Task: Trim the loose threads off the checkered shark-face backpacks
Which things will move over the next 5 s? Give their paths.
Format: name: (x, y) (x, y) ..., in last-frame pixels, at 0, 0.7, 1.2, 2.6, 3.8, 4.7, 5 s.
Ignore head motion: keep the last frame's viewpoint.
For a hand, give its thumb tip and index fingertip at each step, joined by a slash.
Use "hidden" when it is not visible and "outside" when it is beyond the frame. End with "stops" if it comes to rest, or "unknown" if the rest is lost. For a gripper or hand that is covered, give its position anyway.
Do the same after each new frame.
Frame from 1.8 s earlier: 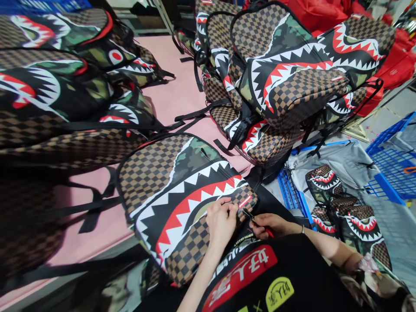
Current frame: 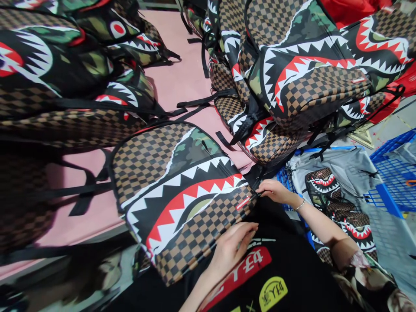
checkered shark-face backpack: (179, 195) (177, 197) (173, 199) (171, 202) (169, 205) stops
left hand: (251, 234)/(258, 227) (251, 234)/(257, 228) (248, 234)/(255, 229) (245, 237)/(249, 240) (241, 238)/(247, 238) stops
right hand: (260, 195)/(256, 194) (256, 196)/(252, 197) (250, 201)/(243, 205) (261, 191)/(258, 190) (254, 195)/(253, 193) (250, 199)/(252, 194) (252, 197)/(255, 192)

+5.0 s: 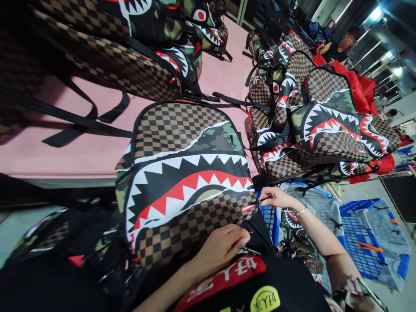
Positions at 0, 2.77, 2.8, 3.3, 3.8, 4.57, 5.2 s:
checkered shark-face backpack: (187, 182) (209, 175) (206, 176) (206, 173) (212, 167) (215, 167) hidden
red-handled thread snips: hidden hidden hidden (202, 209) (192, 189) (191, 205) hidden
left hand: (246, 238)/(246, 243) (161, 258)/(163, 262) (161, 258)/(163, 262) (111, 220)/(123, 209) (158, 221)/(154, 199) (160, 206)/(158, 205) unknown
right hand: (259, 205)/(261, 202) (197, 226)/(170, 227) (202, 223)/(177, 224) (200, 216)/(195, 211) (173, 195)/(187, 200) (195, 205)/(193, 204) unknown

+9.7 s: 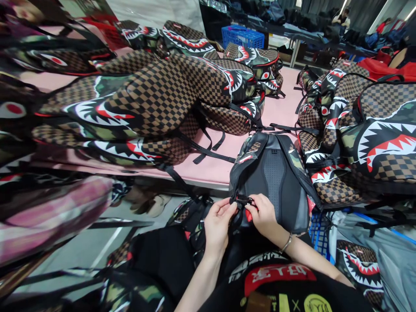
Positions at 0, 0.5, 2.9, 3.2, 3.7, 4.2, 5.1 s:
red-handled thread snips: (248, 201) (248, 201) (254, 209) (279, 208) (275, 213) (283, 208) (275, 207)
right hand: (249, 204)/(246, 202) (248, 204)/(246, 202) (250, 210)/(252, 206) (275, 209)/(274, 206) (273, 213)/(271, 215) (277, 209)/(274, 207) (280, 210)/(275, 207)

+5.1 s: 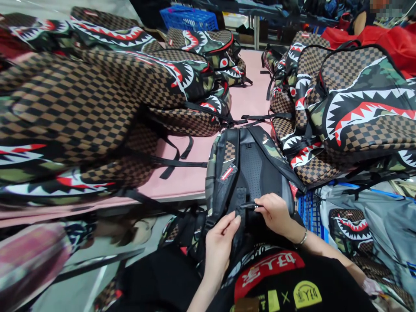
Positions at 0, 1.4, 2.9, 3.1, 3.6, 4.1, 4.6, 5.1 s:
checkered shark-face backpack: (250, 178) (247, 180) (236, 187) (236, 187) (236, 187) (237, 188) (238, 185) (237, 181)
red-handled thread snips: (252, 206) (256, 202) (211, 201) (213, 197) (217, 192) (221, 195) (222, 197) (226, 199)
left hand: (240, 219)/(238, 211) (150, 236)/(164, 234) (192, 200)/(194, 193) (194, 202)/(186, 197) (213, 206)/(207, 203) (209, 210)/(210, 206) (213, 210)/(215, 209) (208, 210)/(212, 207)
right hand: (257, 209)/(253, 206) (252, 205)/(251, 202) (206, 197)/(203, 199) (210, 195)/(209, 201) (203, 195)/(215, 198) (210, 197)/(218, 201) (209, 199)/(220, 203) (228, 200)/(226, 201)

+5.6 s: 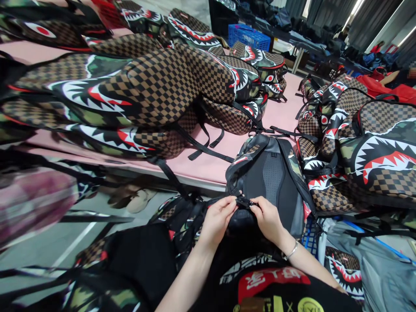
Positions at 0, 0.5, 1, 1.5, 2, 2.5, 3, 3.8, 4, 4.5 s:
right hand: (254, 206)/(249, 204) (252, 204)/(246, 207) (240, 202)/(240, 199) (249, 209)/(247, 207) (250, 207)/(248, 206) (252, 205)/(248, 206) (240, 198)/(238, 201) (253, 204)/(251, 199) (252, 206)/(249, 202) (254, 200)/(252, 198)

